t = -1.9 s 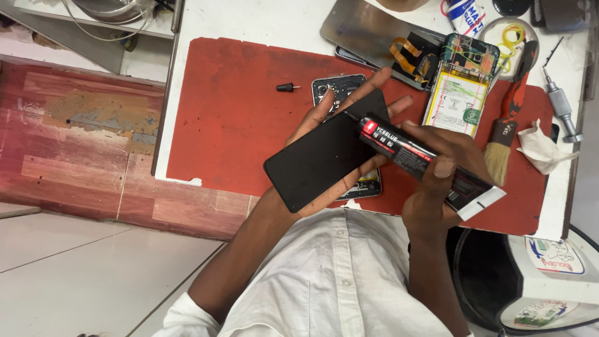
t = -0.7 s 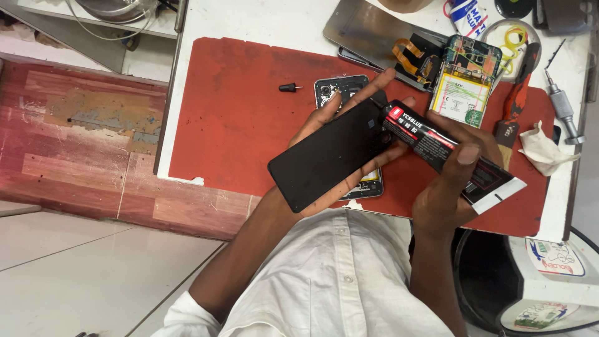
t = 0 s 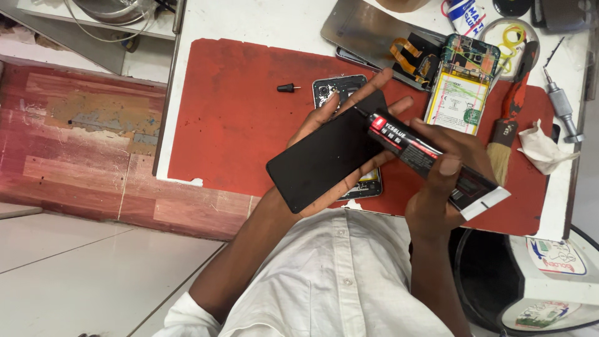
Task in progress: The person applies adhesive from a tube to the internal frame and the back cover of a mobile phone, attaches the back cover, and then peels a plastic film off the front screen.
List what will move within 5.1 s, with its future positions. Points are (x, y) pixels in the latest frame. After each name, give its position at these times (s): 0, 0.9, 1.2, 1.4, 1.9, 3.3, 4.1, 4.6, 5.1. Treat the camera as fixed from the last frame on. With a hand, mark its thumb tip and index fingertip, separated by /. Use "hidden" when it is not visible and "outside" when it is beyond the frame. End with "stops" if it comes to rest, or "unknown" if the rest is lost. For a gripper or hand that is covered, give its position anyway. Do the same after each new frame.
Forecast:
black and red glue tube: (433, 164) (438, 160) (446, 154) (454, 150) (443, 154) (454, 150) stops
left hand: (329, 96)/(377, 79) (330, 93)/(381, 76) (333, 89)/(385, 67) (336, 96)/(381, 79) (334, 91)/(383, 73) (336, 97)/(382, 82) (337, 95)/(383, 77) (334, 97)/(381, 80) (336, 94)/(386, 78)
right hand: (447, 159)/(419, 131) (457, 150)/(430, 131) (464, 147)/(434, 126) (472, 145)/(441, 124) (463, 148)/(433, 129) (474, 144)/(442, 124) (483, 140)/(454, 128) (483, 142)/(452, 128) (479, 142)/(449, 128)

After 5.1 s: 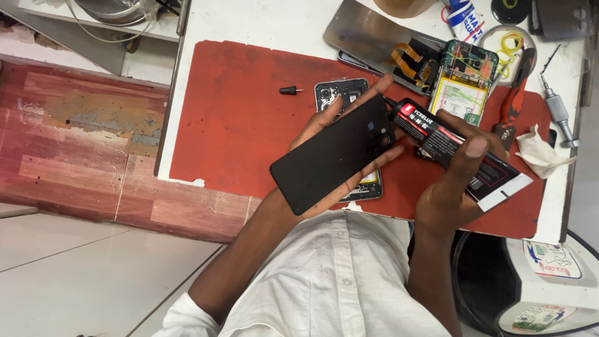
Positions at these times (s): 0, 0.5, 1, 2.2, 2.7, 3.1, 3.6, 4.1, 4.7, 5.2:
black and red glue tube: (457, 152) (460, 151) (482, 143) (412, 159) (403, 164) (403, 164) (386, 175) (475, 130) (497, 121) (415, 116)
phone back cover, black inside and iridescent outside: (333, 154) (331, 155) (309, 146) (321, 148) (322, 148) (322, 148) (321, 148) (323, 150) (332, 169) (293, 175)
left hand: (337, 94)/(387, 79) (336, 93)/(383, 81) (282, 84)/(337, 53) (300, 84)/(353, 58) (304, 83)/(358, 57) (305, 84)/(358, 57) (305, 84)/(359, 58) (301, 79)/(363, 56) (304, 77)/(408, 73) (250, 86)/(394, 78)
right hand: (479, 142)/(449, 129) (486, 146)/(455, 126) (540, 148)/(509, 121) (433, 153)/(405, 133) (421, 161)/(392, 138) (420, 160)/(391, 137) (399, 175)/(374, 143) (532, 137)/(502, 112) (548, 141)/(488, 103) (446, 129)/(416, 112)

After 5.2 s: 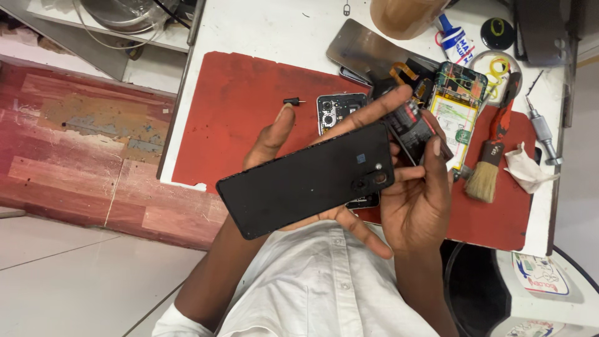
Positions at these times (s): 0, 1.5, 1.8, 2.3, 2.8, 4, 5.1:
black and red glue tube: (415, 131) (276, 128) (337, 155) (365, 171) (367, 175) (354, 173) hidden
small black glue cap: (292, 101) (331, 70) (368, 68) (383, 91) (381, 103) (367, 120) (250, 66)
phone back cover, black inside and iridescent outside: (307, 180) (190, 181) (250, 197) (277, 207) (280, 208) (262, 200) (296, 153)
left hand: (277, 96)/(400, 95) (91, 130)/(280, 99) (215, 149)/(343, 125) (261, 174)/(373, 153) (268, 180)/(374, 152) (225, 171)/(362, 144) (295, 168)/(216, 36)
right hand: (443, 143)/(416, 127) (331, 81)/(331, 58) (372, 70)/(381, 44) (391, 94)/(393, 69) (388, 102)/(389, 81) (385, 115)/(375, 103) (372, 151)/(314, 158)

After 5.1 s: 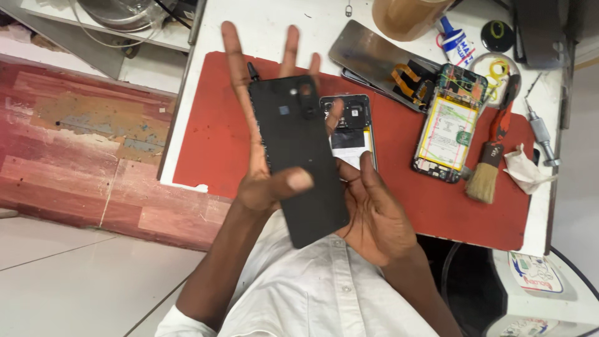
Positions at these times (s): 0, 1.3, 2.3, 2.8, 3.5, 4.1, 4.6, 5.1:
phone back cover, black inside and iridescent outside: (299, 159) (462, 135) (369, 145) (363, 150) (365, 153) (357, 153) (357, 154) (392, 167)
silver-edged smartphone body: (350, 153) (352, 159) (359, 156) (360, 153) (363, 153) (357, 154) (357, 155) (393, 164)
left hand: (304, 176)/(221, 43) (345, 100)/(334, 100) (318, 135)/(325, 94) (344, 149)/(324, 97) (350, 152)/(326, 99) (342, 147)/(319, 98) (341, 149)/(318, 91) (375, 178)/(359, 109)
right hand: (374, 157)/(316, 164) (478, 187)/(430, 132) (346, 186)/(405, 142) (345, 195)/(395, 150) (343, 201)/(394, 153) (381, 182)/(395, 152) (395, 194)/(393, 176) (441, 143)/(441, 116)

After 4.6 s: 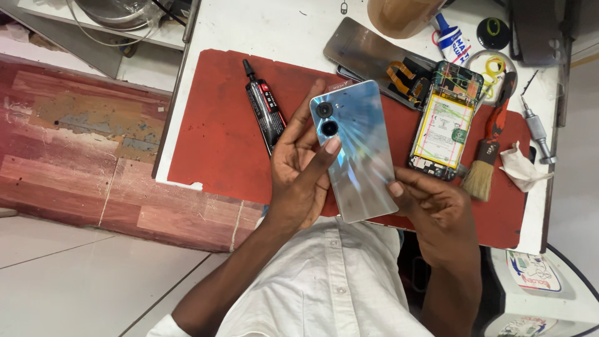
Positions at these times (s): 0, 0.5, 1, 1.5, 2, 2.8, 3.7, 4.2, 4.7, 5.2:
phone back cover, black inside and iridescent outside: (355, 150) (389, 163) (393, 167) (387, 173) (395, 170) (373, 169) (379, 163) (374, 160) (382, 152) (380, 145)
silver-edged smartphone body: (355, 151) (389, 160) (393, 163) (388, 169) (395, 167) (375, 166) (379, 162) (374, 159) (382, 152) (380, 145)
left hand: (338, 145)/(316, 86) (372, 174)/(357, 103) (373, 165)/(383, 119) (372, 159)/(386, 140) (386, 160)/(385, 141) (396, 160)/(386, 140) (353, 142)/(357, 110) (348, 135)/(351, 103) (358, 147)/(360, 86) (354, 140)/(351, 84)
right hand: (393, 191)/(391, 172) (440, 139)/(439, 112) (441, 130)/(444, 123) (403, 151)/(445, 135) (415, 153)/(442, 133) (408, 152)/(427, 132) (403, 123)/(419, 104) (391, 119)/(409, 94) (415, 106)/(416, 89) (429, 97)/(415, 76)

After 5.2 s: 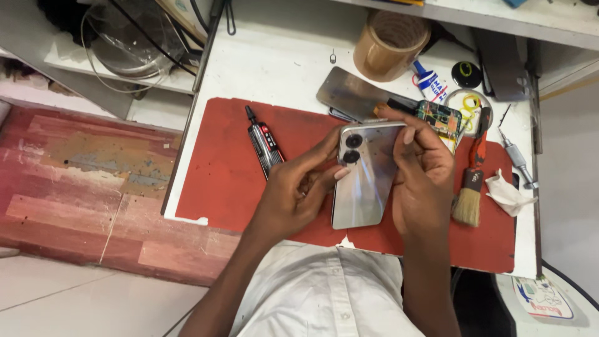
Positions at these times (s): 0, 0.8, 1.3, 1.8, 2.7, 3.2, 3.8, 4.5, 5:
phone back cover, black inside and iridescent outside: (365, 175) (351, 170) (350, 172) (356, 172) (326, 153) (321, 155) (330, 158) (320, 158) (317, 170)
silver-edged smartphone body: (365, 175) (351, 170) (350, 172) (356, 172) (324, 155) (319, 156) (328, 159) (318, 159) (317, 170)
left hand: (342, 171)/(337, 124) (330, 168)/(321, 118) (328, 167)/(317, 117) (336, 172)/(320, 117) (332, 136)/(339, 108) (296, 130)/(327, 108) (307, 135)/(340, 120) (318, 140)/(338, 118) (301, 157)/(331, 106)
right hand: (401, 133)/(389, 116) (383, 156)/(378, 137) (377, 172)/(380, 136) (380, 174)/(387, 138) (363, 193)/(368, 168) (350, 237)/(334, 198) (346, 226)/(327, 189) (333, 223)/(322, 185) (367, 215)/(360, 187)

